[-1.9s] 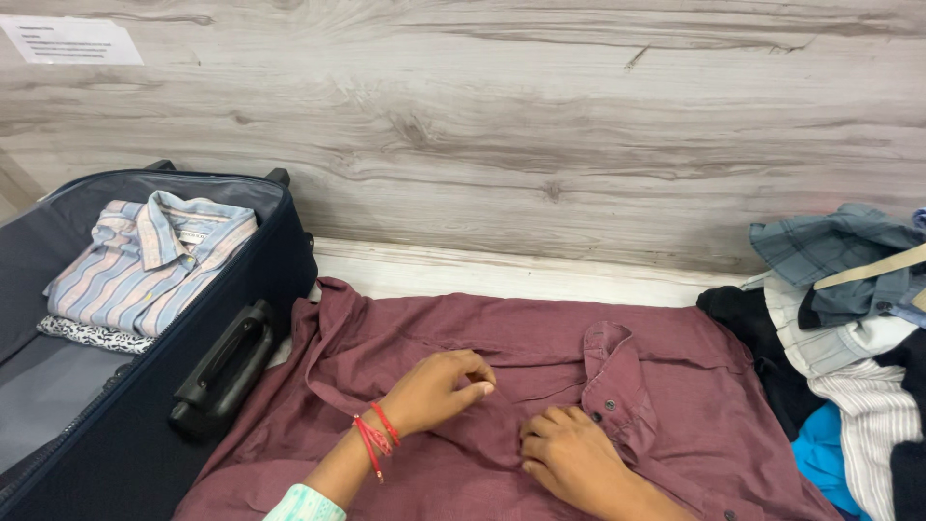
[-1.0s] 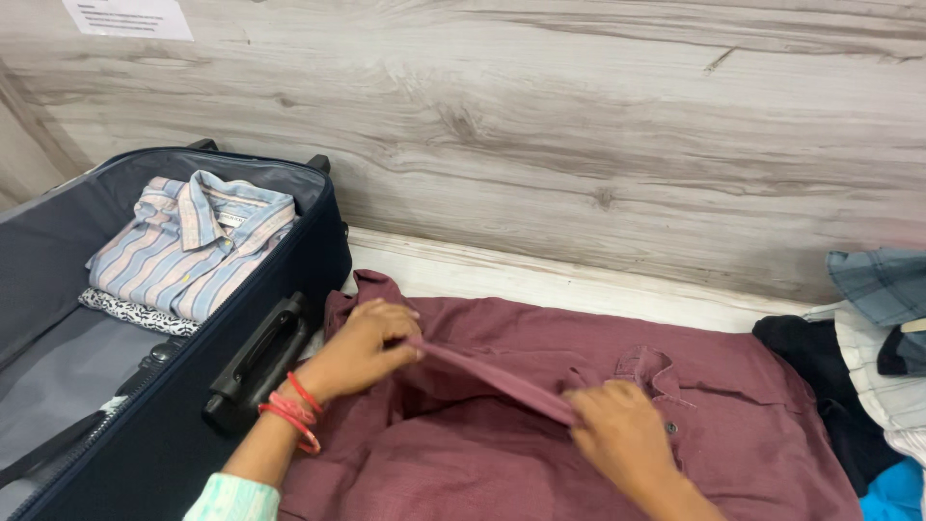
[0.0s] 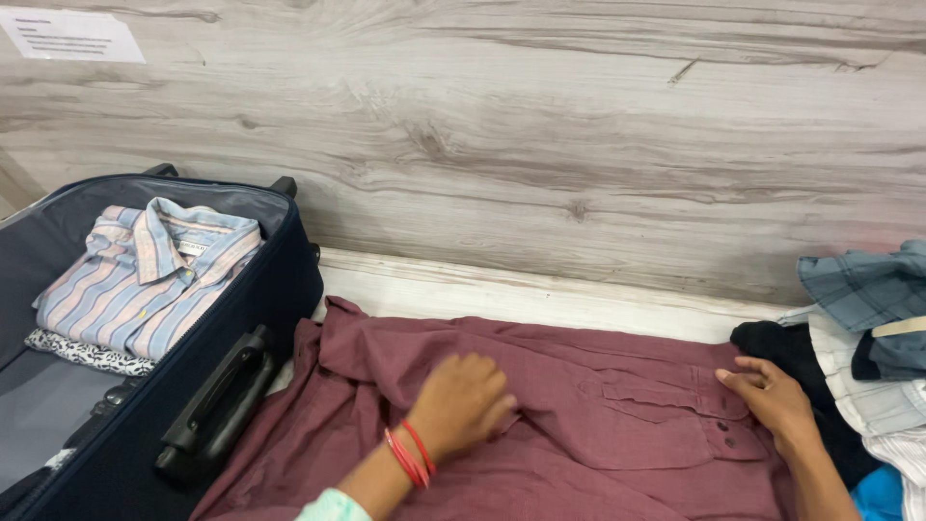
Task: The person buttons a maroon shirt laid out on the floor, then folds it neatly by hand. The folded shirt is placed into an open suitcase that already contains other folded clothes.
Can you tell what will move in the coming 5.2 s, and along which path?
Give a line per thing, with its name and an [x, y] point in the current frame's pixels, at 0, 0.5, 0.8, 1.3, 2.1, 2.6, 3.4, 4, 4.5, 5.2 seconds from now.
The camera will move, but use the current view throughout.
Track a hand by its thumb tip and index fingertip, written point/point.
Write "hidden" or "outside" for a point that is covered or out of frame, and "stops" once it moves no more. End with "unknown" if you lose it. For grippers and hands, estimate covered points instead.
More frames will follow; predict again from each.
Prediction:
maroon button-up shirt: [535, 427] [535, 426] [539, 433] [554, 414] [552, 408] [549, 409] [542, 400] [522, 406] [508, 410] [486, 408]
left hand: [500, 403]/[486, 390] [490, 453]/[477, 434] [509, 414]/[496, 404] [363, 313]/[359, 283] [343, 301]/[347, 300] [439, 339]/[437, 327] [420, 287]/[416, 281] [454, 362]/[441, 324] [377, 360]/[366, 326] [733, 370]/[694, 342]
right hand: [718, 375]/[733, 359] [724, 362]/[747, 331] [613, 394]/[623, 353] [686, 389]/[689, 350] [686, 391]/[689, 351] [666, 353]/[667, 334] [641, 318]/[646, 315] [528, 373]/[539, 335] [601, 366]/[610, 331] [726, 454]/[754, 416]

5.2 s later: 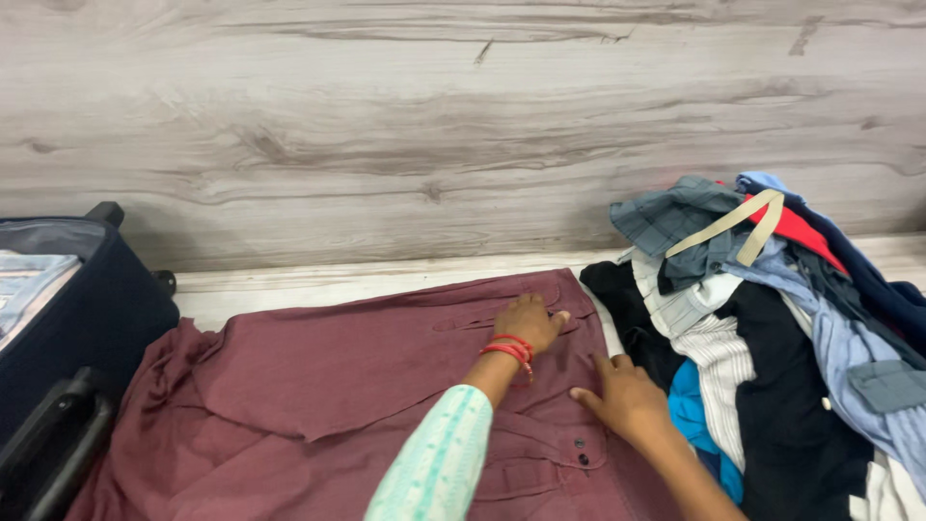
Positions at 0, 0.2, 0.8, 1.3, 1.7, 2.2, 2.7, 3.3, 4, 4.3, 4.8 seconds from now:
maroon button-up shirt: [362, 405] [350, 392] [355, 397] [410, 412] [359, 415] [359, 433] [419, 392] [454, 372] [482, 366] [470, 415] [477, 408]
left hand: [568, 317]/[541, 301] [599, 338]/[567, 300] [522, 315]/[514, 309] [601, 278]/[588, 287] [448, 288]/[454, 295] [298, 336]/[298, 327] [238, 390]/[203, 386] [278, 272]/[285, 280] [467, 355]/[440, 315] [405, 377]/[387, 374] [364, 309]/[356, 303]
right hand: [574, 391]/[594, 354] [575, 412]/[589, 376] [569, 434]/[565, 375] [666, 394]/[652, 340] [467, 439]/[468, 359] [413, 465]/[410, 405] [384, 477]/[370, 402] [416, 427]/[411, 419] [572, 400]/[594, 354] [587, 326]/[594, 304] [595, 350]/[599, 346]

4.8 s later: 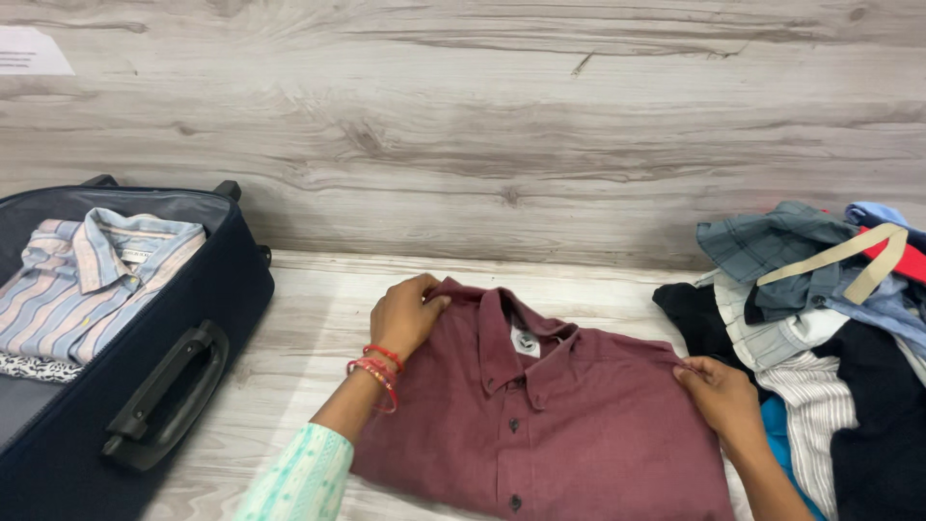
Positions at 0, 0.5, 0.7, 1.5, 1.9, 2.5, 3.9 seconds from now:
maroon button-up shirt: [543, 412] [536, 418] [525, 416] [487, 404] [453, 401] [420, 296] [110, 323]
open navy suitcase: [109, 350] [109, 350] [109, 350] outside outside stops
left hand: [444, 302]/[436, 296] [410, 368]/[383, 354] [361, 388]/[339, 342] [328, 390]/[306, 358] [342, 373]/[316, 342] [300, 188]/[329, 182] [275, 277]/[254, 235]
right hand: [672, 370]/[675, 367] [646, 406]/[673, 410] [640, 404]/[659, 398] [584, 383]/[601, 380] [562, 381]/[584, 359] [524, 267]/[517, 229] [262, 401]/[268, 340]

